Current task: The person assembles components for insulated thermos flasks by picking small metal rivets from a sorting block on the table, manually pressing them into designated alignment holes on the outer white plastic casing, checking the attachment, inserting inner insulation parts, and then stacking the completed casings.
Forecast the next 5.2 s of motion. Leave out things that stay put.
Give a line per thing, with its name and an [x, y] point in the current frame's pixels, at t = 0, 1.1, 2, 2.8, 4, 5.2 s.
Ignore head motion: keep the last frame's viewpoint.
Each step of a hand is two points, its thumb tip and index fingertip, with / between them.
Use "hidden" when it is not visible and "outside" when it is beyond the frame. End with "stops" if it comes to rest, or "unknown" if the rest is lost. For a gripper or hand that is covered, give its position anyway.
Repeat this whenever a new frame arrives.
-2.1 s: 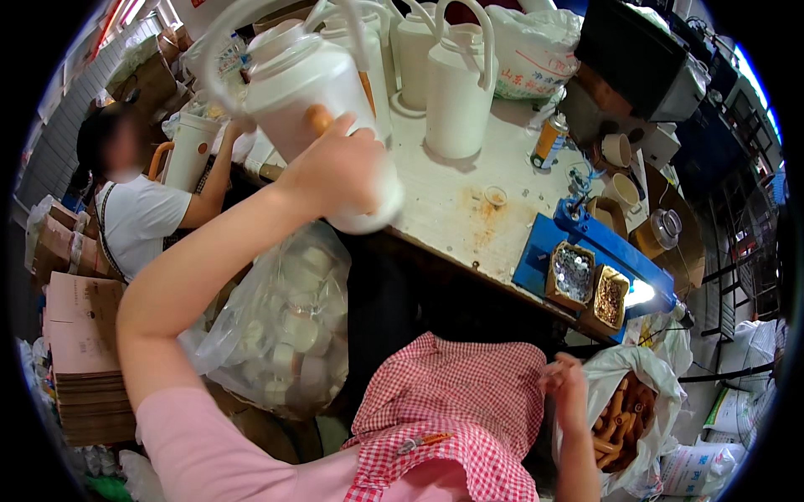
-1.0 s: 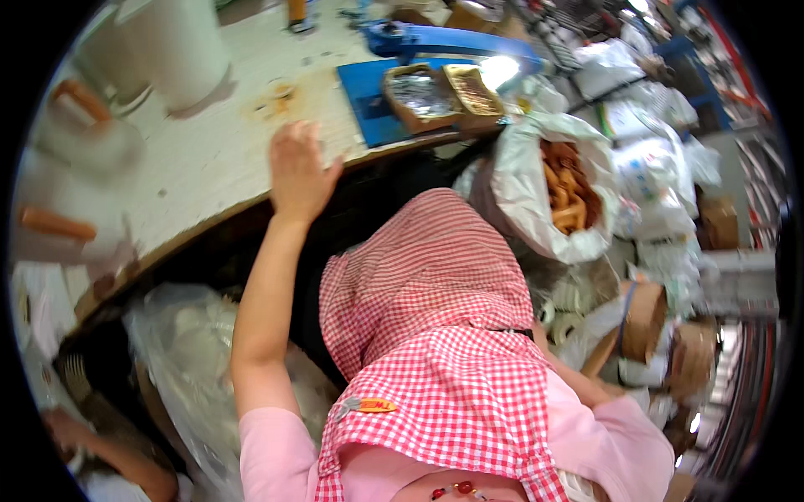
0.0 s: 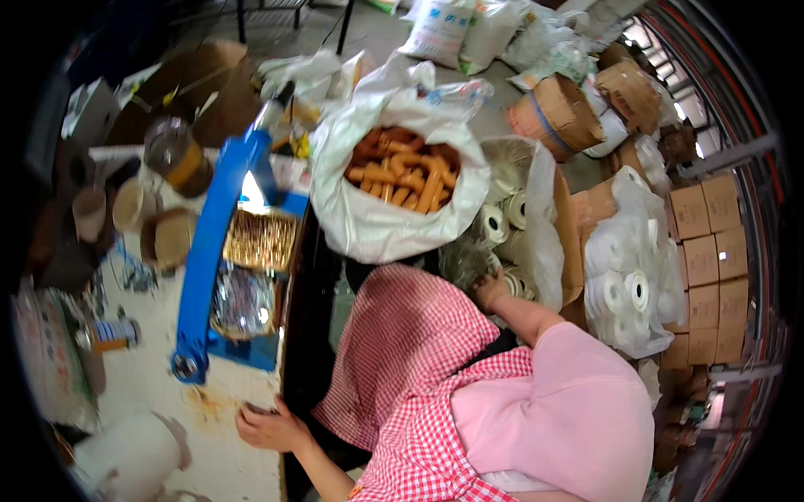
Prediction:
plastic-lined cardboard box partly filled with white lids: [521, 220] [541, 156] [529, 146] [532, 106] stops
cardboard box with clear bag full of white lids: [622, 270] [622, 270] [622, 270] [603, 260] [580, 273] [576, 220]
left hand: [272, 392]/[241, 406] [489, 181]/[472, 171] [510, 201]/[490, 194] [484, 193]/[470, 193] [457, 288]/[461, 278] [544, 240]/[551, 222]
right hand: [479, 301]/[475, 284] [525, 233]/[524, 233] [520, 205]/[515, 206] [580, 290]/[595, 282] [552, 261]/[559, 265] [575, 248]/[588, 239]

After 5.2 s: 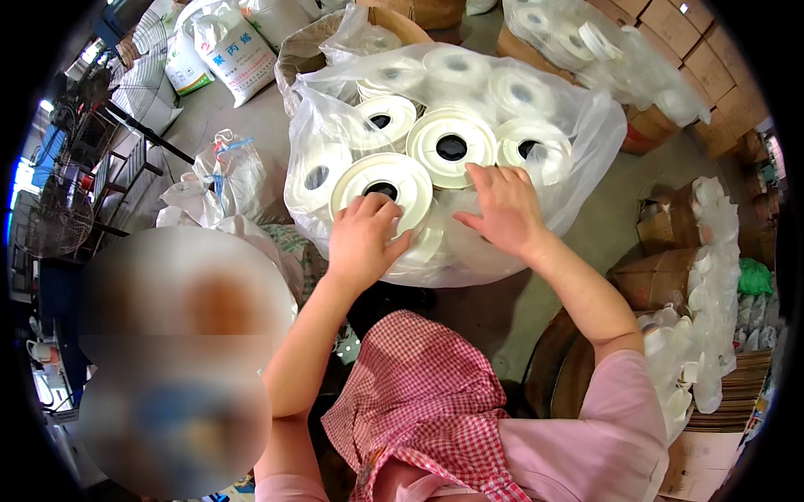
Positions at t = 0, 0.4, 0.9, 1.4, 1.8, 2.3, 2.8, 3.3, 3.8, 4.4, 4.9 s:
cardboard box with clear bag full of white lids: [440, 157] [457, 162] [461, 190] [425, 182] [404, 184] [454, 181] [426, 185] stops
small stack of white lids: hidden hidden hidden [388, 128] [392, 137] [364, 141] [296, 133] [317, 227] [311, 421] hidden hidden
left hand: [406, 236]/[395, 206] [455, 166]/[461, 155] [385, 327]/[372, 312] [317, 247]/[298, 236] [297, 220]/[298, 211] [367, 250]/[374, 247] [366, 306]/[348, 296] [368, 387]/[354, 391] [371, 385]/[370, 377] [369, 382]/[371, 376] outside
right hand: [461, 204]/[471, 173] [471, 305]/[455, 304] [561, 262]/[570, 240] [535, 294]/[526, 283] [353, 129]/[338, 120] [336, 136]/[349, 132] [315, 156]/[300, 130] [329, 225]/[291, 208] [374, 416]/[334, 428] outside outside

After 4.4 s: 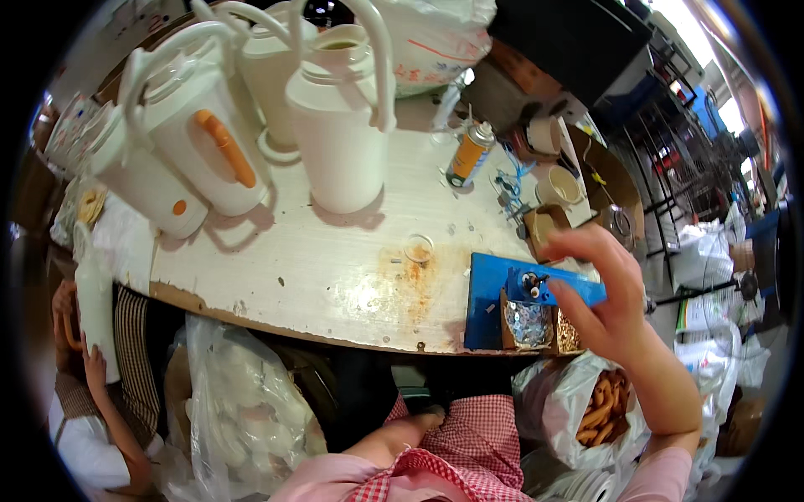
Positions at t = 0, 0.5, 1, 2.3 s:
plain white thermos casing: [342, 132] [346, 136] [416, 406] [394, 425]
left hand: [444, 408]/[443, 407] [412, 389]/[407, 371] outside/[277, 467] [319, 424]/[322, 406]
right hand: [554, 277]/[553, 232] [373, 106]/[392, 98] [452, 430]/[413, 394] [562, 323]/[564, 316]

